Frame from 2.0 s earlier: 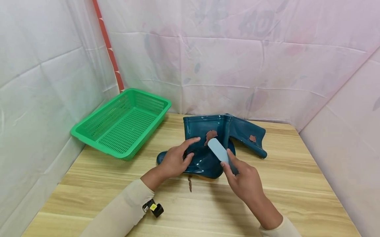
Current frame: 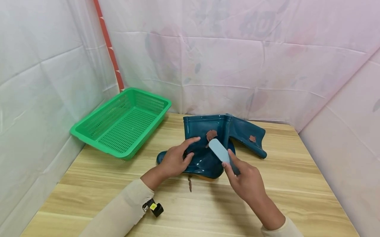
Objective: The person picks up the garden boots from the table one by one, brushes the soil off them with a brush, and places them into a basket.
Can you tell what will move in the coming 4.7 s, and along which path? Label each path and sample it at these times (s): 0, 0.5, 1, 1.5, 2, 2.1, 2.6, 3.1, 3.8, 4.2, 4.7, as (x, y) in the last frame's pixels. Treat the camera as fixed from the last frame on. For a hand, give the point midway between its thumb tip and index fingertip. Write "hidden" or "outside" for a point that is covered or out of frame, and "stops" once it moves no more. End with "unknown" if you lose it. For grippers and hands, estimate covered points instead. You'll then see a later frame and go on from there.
light blue scrub brush: (223, 155) (219, 154) (219, 159) (221, 149) (220, 156) (220, 157) (221, 147) (220, 151) (218, 145) (220, 151) (223, 147)
right hand: (231, 159) (226, 157) (226, 162) (229, 153) (227, 160) (227, 160) (229, 150) (227, 154) (225, 149) (226, 155) (230, 151)

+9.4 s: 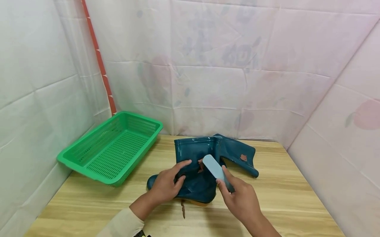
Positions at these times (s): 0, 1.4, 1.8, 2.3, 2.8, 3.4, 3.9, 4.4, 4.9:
light blue scrub brush: (218, 172) (215, 173) (215, 180) (215, 174) (213, 187) (216, 179) (217, 182) (221, 184) (228, 185)
right hand: (224, 175) (221, 177) (222, 183) (222, 177) (219, 189) (222, 182) (224, 185) (228, 187) (234, 187)

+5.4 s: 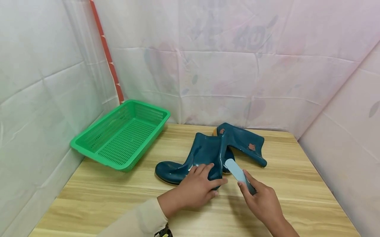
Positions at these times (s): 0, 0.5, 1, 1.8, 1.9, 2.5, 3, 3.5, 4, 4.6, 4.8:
left hand: (227, 189) (228, 188) (225, 188) (217, 184) (220, 182) (224, 170) (223, 177) (219, 186) (210, 193) (205, 201) (208, 201)
right hand: (246, 178) (246, 178) (247, 178) (247, 178) (246, 178) (247, 179) (248, 179) (251, 179) stops

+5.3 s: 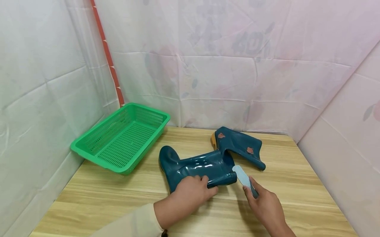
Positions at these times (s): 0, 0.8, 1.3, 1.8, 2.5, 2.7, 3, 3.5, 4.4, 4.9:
dark teal rubber boot: (195, 170) (192, 161) (193, 158) (195, 163) (190, 162) (189, 164) (185, 162) (182, 159) (183, 167) (181, 165)
left hand: (212, 196) (201, 176) (196, 170) (191, 170) (184, 171) (182, 173) (180, 171) (174, 165) (170, 164) (170, 163)

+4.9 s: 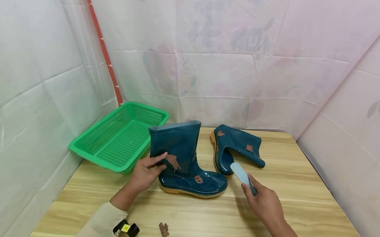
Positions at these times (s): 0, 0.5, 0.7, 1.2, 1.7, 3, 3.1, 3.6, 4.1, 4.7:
light blue scrub brush: (243, 178) (229, 179) (223, 180) (214, 180) (215, 182) (212, 190) (213, 187) (209, 185) (214, 186) (210, 187)
right hand: (250, 181) (235, 182) (228, 182) (218, 184) (219, 185) (217, 193) (218, 189) (214, 188) (219, 190) (214, 191)

